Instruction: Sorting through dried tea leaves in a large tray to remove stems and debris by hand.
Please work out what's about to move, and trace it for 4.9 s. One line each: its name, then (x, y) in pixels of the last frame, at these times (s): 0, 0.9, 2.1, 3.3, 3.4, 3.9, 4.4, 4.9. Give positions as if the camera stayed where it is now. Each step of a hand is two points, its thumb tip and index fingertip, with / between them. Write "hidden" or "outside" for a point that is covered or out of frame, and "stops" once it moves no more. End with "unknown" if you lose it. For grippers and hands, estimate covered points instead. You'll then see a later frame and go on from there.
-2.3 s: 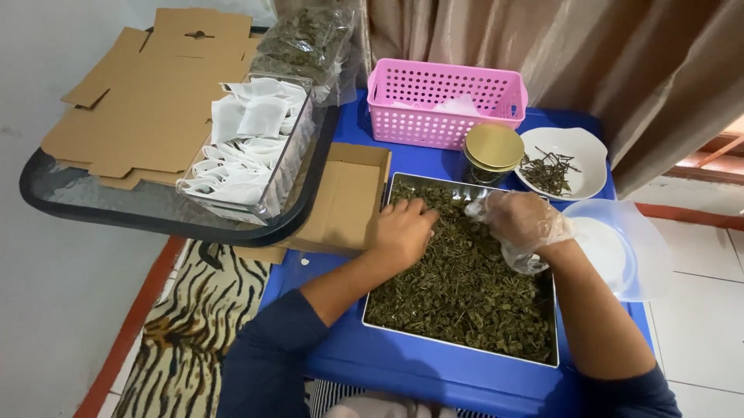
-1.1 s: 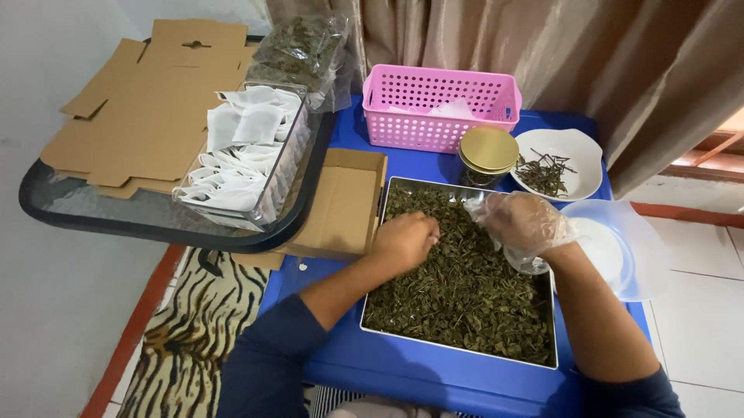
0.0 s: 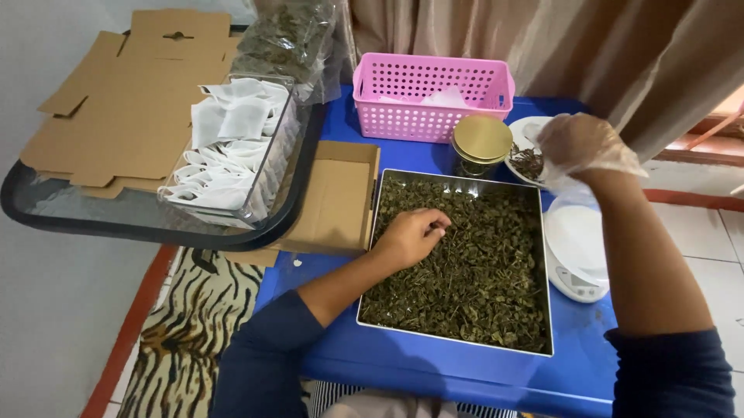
left hand: (440, 231)/(449, 226) (427, 222)/(434, 218) (427, 224)/(432, 218) (446, 230)/(445, 228) (445, 229)/(444, 228) (426, 220)/(431, 218) (428, 209)/(436, 205) (419, 202)/(432, 198)
right hand: (555, 145)/(537, 142) (479, 229)/(486, 229) (457, 246)/(454, 244) (563, 158)/(567, 154) (562, 157)/(563, 160) (472, 201)/(479, 206) (461, 240)/(462, 237) (461, 226)/(451, 213)

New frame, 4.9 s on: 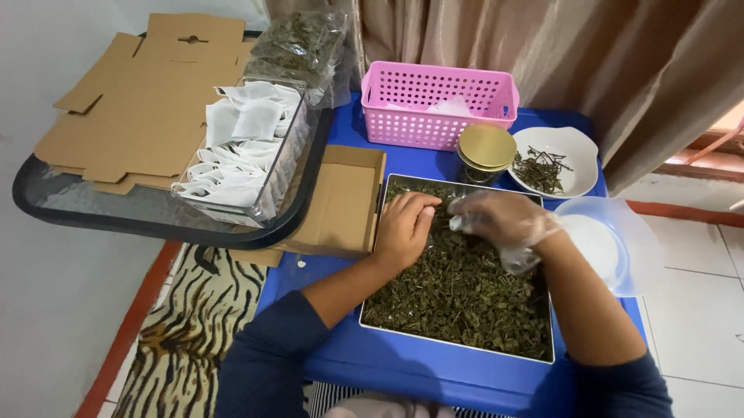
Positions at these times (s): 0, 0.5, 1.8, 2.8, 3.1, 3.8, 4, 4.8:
left hand: (428, 205)/(440, 202) (425, 202)/(437, 198) (443, 228)/(444, 213) (459, 288)/(477, 260) (439, 245)/(453, 233) (435, 224)/(443, 210) (434, 224)/(444, 212) (439, 226)/(447, 214)
right hand: (468, 231)/(457, 218) (445, 218)/(438, 217) (447, 237)/(442, 231) (519, 221)/(510, 196) (480, 246)/(477, 231) (460, 241)/(454, 237) (480, 218)/(472, 216) (493, 207)/(495, 201)

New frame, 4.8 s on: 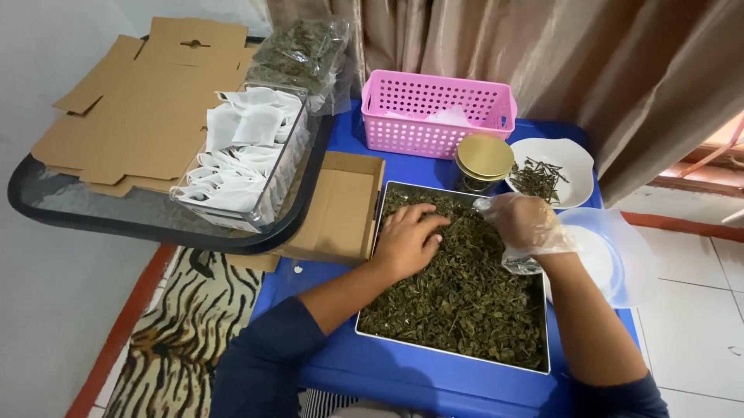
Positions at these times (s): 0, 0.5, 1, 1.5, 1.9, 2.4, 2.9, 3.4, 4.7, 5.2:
left hand: (437, 236)/(445, 223) (433, 233)/(439, 226) (435, 233)/(442, 228) (438, 237)/(445, 232) (437, 237)/(443, 231) (435, 229)/(440, 224) (434, 227)/(440, 222) (447, 237)/(455, 209) (440, 229)/(442, 226) (437, 234)/(447, 219)
right hand: (490, 217)/(492, 211) (481, 239)/(482, 228) (479, 239)/(483, 239) (544, 175)/(560, 184) (499, 220)/(496, 218) (482, 235)/(476, 215) (436, 269)/(435, 261) (479, 236)/(467, 238) (512, 210)/(514, 218) (542, 148)/(562, 165)

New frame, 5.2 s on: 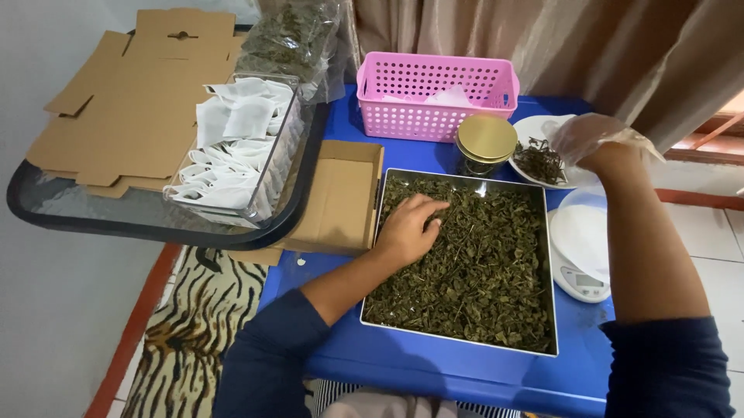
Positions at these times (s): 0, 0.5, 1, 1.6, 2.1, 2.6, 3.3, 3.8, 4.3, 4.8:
right hand: (544, 126)/(566, 143) (467, 246)/(481, 245) (473, 256)/(477, 240) (473, 236)/(459, 236) (448, 255)/(444, 254) (463, 189)/(466, 217) (556, 179)/(562, 159) (455, 251)/(446, 225) (467, 236)/(462, 233) (454, 232)/(460, 234)

